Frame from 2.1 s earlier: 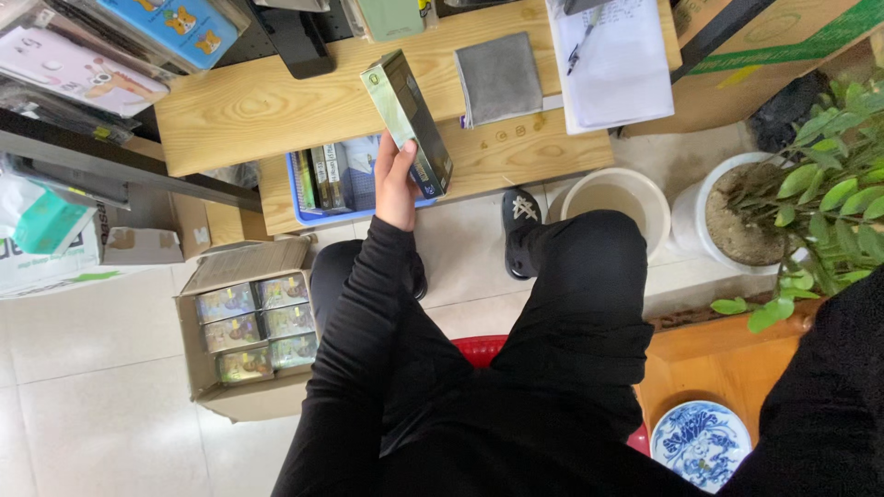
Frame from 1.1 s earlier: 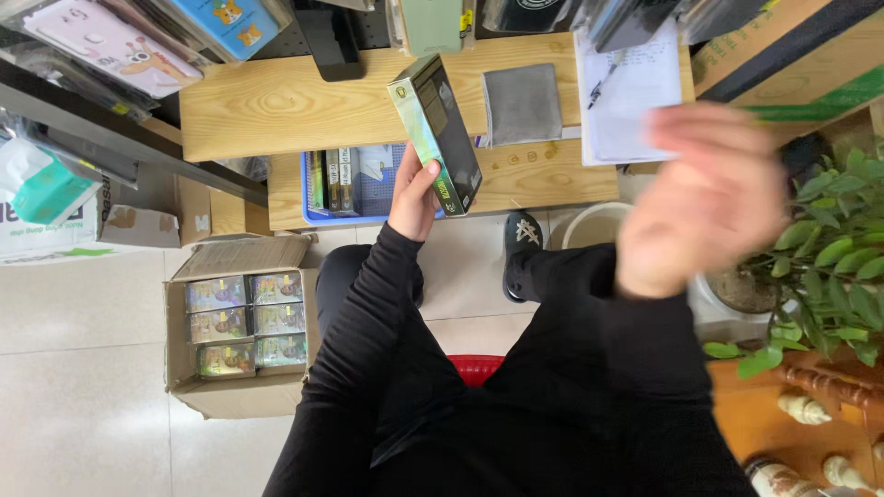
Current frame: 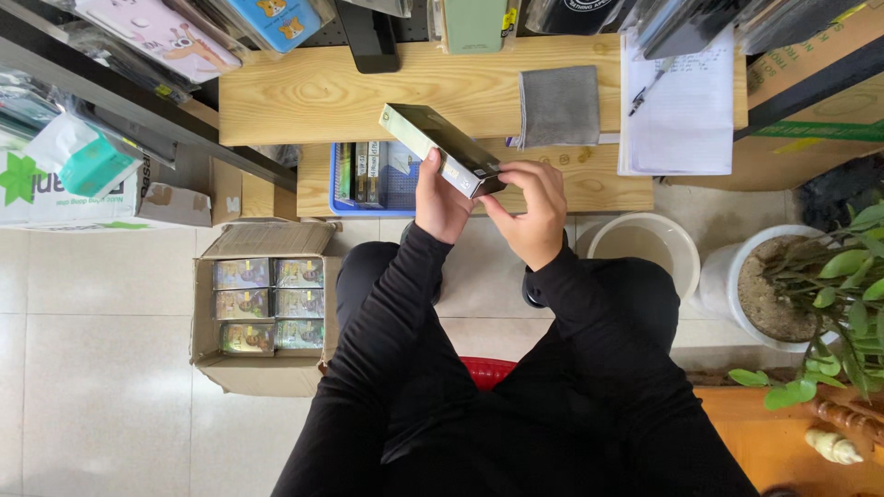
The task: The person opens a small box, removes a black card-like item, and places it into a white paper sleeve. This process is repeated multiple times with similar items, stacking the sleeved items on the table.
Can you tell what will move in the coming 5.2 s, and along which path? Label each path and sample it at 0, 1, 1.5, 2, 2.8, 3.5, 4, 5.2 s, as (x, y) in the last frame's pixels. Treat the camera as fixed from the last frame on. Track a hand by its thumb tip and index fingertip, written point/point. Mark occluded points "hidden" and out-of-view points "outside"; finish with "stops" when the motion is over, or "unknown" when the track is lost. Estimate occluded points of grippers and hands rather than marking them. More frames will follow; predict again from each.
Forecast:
black and gold product box: (443, 148) (446, 151) (432, 145) (433, 151) (370, 118) (446, 122) (434, 89) (426, 89)
stack of screen protectors in white sleeves: hidden hidden hidden hidden (496, 172) (546, 146) (537, 145) (525, 120)
left hand: (434, 148)/(469, 146) (414, 157)/(444, 145) (416, 154)/(434, 135) (444, 176)/(431, 148) (391, 150)/(362, 115) (448, 131)/(433, 123) (458, 136)/(426, 97) (485, 146)/(479, 125)
right hand: (481, 195)/(499, 182) (466, 221)/(477, 185) (456, 230)/(458, 194) (519, 176)/(506, 165) (525, 174)/(531, 174) (585, 163)/(595, 157) (577, 161)/(586, 155) (548, 150)/(564, 145)

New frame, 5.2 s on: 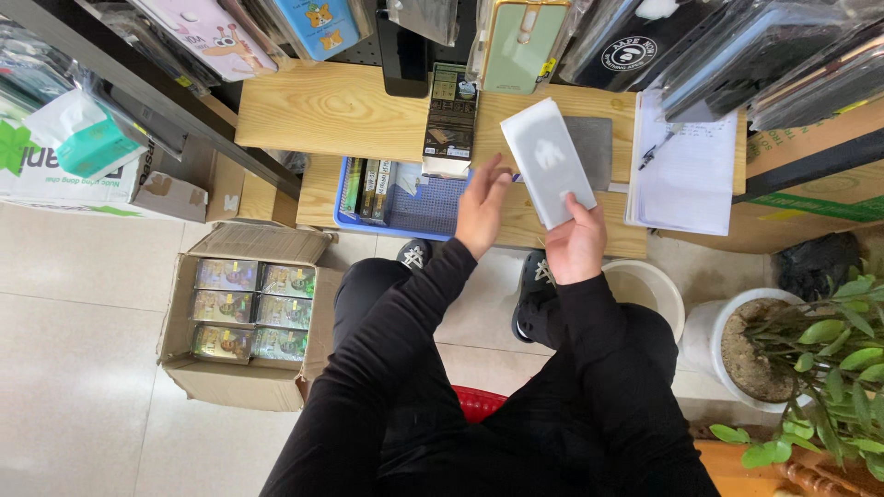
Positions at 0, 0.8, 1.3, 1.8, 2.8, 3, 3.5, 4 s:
stack of screen protectors in white sleeves: (548, 162) (528, 136) (512, 132) (527, 141) (512, 158) (513, 157) (506, 140) (504, 138)
left hand: (506, 181)/(501, 160) (511, 146)/(508, 134) (498, 151)/(494, 147) (510, 153)/(508, 147) (511, 168)/(504, 159) (511, 180)/(502, 181) (502, 178)/(504, 187) (524, 220)/(518, 221)
right hand: (568, 192)/(583, 190) (524, 158)/(529, 162) (551, 172)/(561, 145) (536, 161)/(536, 135) (521, 190)/(520, 190) (522, 186)/(519, 187) (514, 174)/(525, 183) (543, 187)/(535, 198)

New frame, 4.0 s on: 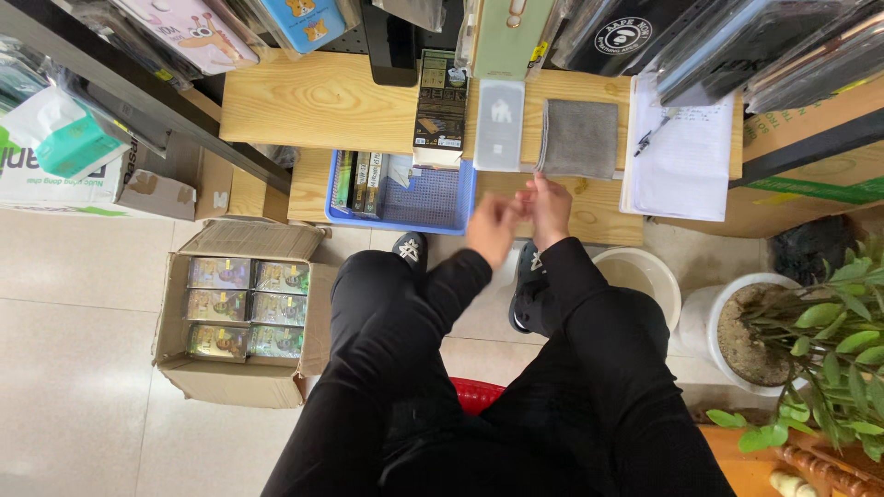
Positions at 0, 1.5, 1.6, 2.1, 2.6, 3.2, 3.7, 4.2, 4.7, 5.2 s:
left hand: (519, 209)/(514, 210) (294, 484)/(299, 467) (295, 433)/(296, 419) (535, 363)/(538, 324) (532, 364)/(520, 283) (434, 300)/(470, 249) (463, 288)/(481, 252) (505, 313)/(492, 313) (492, 294)/(484, 305) (555, 242)/(565, 235)
right hand: (538, 175)/(530, 186) (666, 462)/(675, 452) (676, 442)/(684, 439) (512, 285)/(512, 267) (490, 299)/(491, 278) (489, 308)/(493, 284) (487, 305)/(494, 286) (467, 361)/(456, 312) (526, 334)/(483, 284) (509, 286)/(510, 214)

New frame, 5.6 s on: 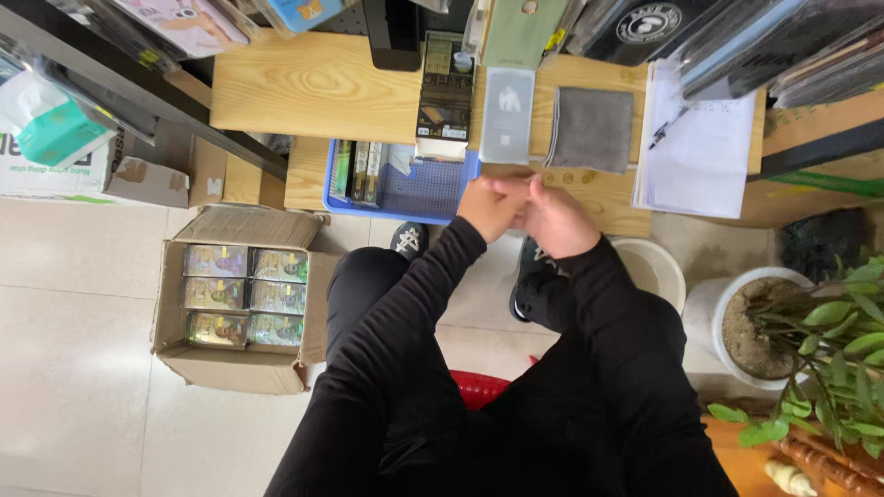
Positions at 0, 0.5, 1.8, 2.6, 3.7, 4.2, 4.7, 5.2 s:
white paper sleeve: hidden hidden (482, 189) (505, 211) (527, 277) (507, 282) (496, 279) (477, 229)
black screen protector with gorilla logo: hidden hidden hidden (518, 137) (560, 194) (519, 227) (509, 216) (500, 208)
left hand: (536, 184)/(535, 184) (494, 154)/(496, 172) (443, 157)/(524, 173) (473, 166)/(546, 199) (520, 202)/(584, 228) (496, 183)/(552, 203) (482, 175)/(540, 195) (469, 163)/(525, 178)
right hand: (538, 185)/(499, 183) (565, 160)/(552, 165) (482, 231)/(483, 247) (570, 192)/(543, 166) (622, 154)/(591, 122) (570, 180)/(540, 154) (545, 208)/(549, 146) (503, 246)/(487, 187)

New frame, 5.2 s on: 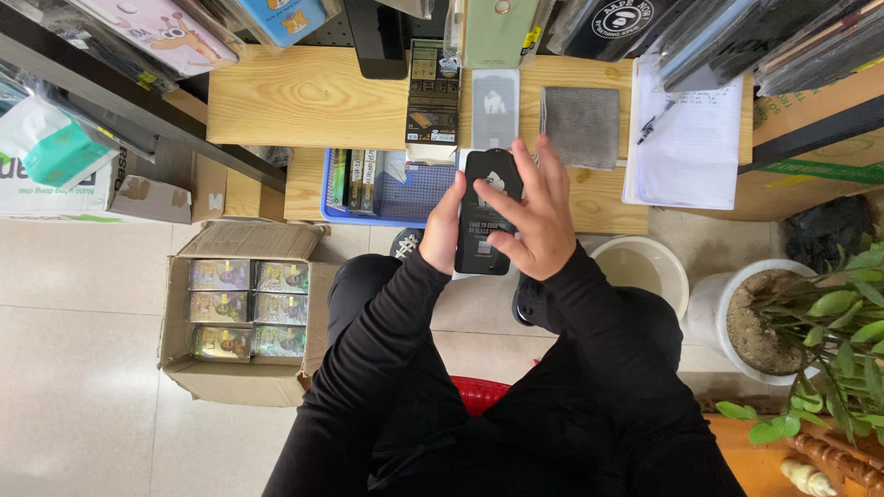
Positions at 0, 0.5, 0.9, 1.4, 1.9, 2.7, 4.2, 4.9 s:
white paper sleeve: (469, 234) (449, 186) (461, 250) hidden hidden (456, 264) (485, 280) (486, 273)
black screen protector with gorilla logo: (490, 213) (453, 186) (454, 188) (458, 186) (497, 223) (467, 199) (495, 219) (482, 211)
left hand: (458, 169)/(514, 182) (411, 154)/(474, 151) (418, 153)/(478, 153) (417, 152)/(484, 153) (476, 185)/(516, 196) (428, 147)/(495, 152) (469, 185)/(513, 185) (444, 167)/(506, 177)
right hand: (492, 249)/(475, 191) (454, 307)/(429, 263) (506, 220)/(516, 238) (452, 298)/(428, 259) (522, 236)/(502, 181) (458, 299)/(432, 253) (527, 221)/(525, 155) (510, 226)/(519, 156)

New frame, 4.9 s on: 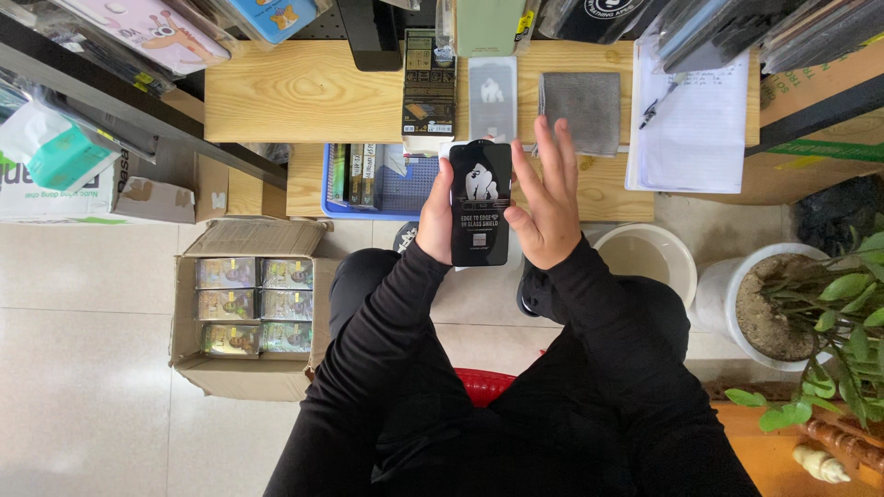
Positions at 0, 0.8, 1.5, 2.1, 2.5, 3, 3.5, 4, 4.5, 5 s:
white paper sleeve: (485, 265) (441, 176) (417, 167) (431, 171) (439, 177) (431, 175) (438, 181) (458, 195) (468, 208) (494, 200)
black screen protector with gorilla logo: (479, 203) (440, 175) (420, 161) (432, 165) (440, 170) (428, 168) (454, 179) (473, 198) (492, 212) (504, 224)
left hand: (439, 160)/(503, 167) (394, 141)/(464, 130) (366, 140)/(394, 105) (376, 143)/(403, 111) (390, 146)/(413, 118) (374, 141)/(410, 111) (440, 143)/(447, 120) (472, 159)/(472, 133) (472, 167)/(497, 142) (518, 234)/(506, 145)
right hand: (507, 217)/(514, 145) (492, 252)/(471, 190) (493, 261)/(471, 203) (476, 268)/(478, 205) (463, 284)/(451, 231) (498, 255)/(487, 202) (470, 288)/(444, 240) (481, 266)/(462, 216) (510, 251)/(477, 200) (547, 214)/(511, 167)

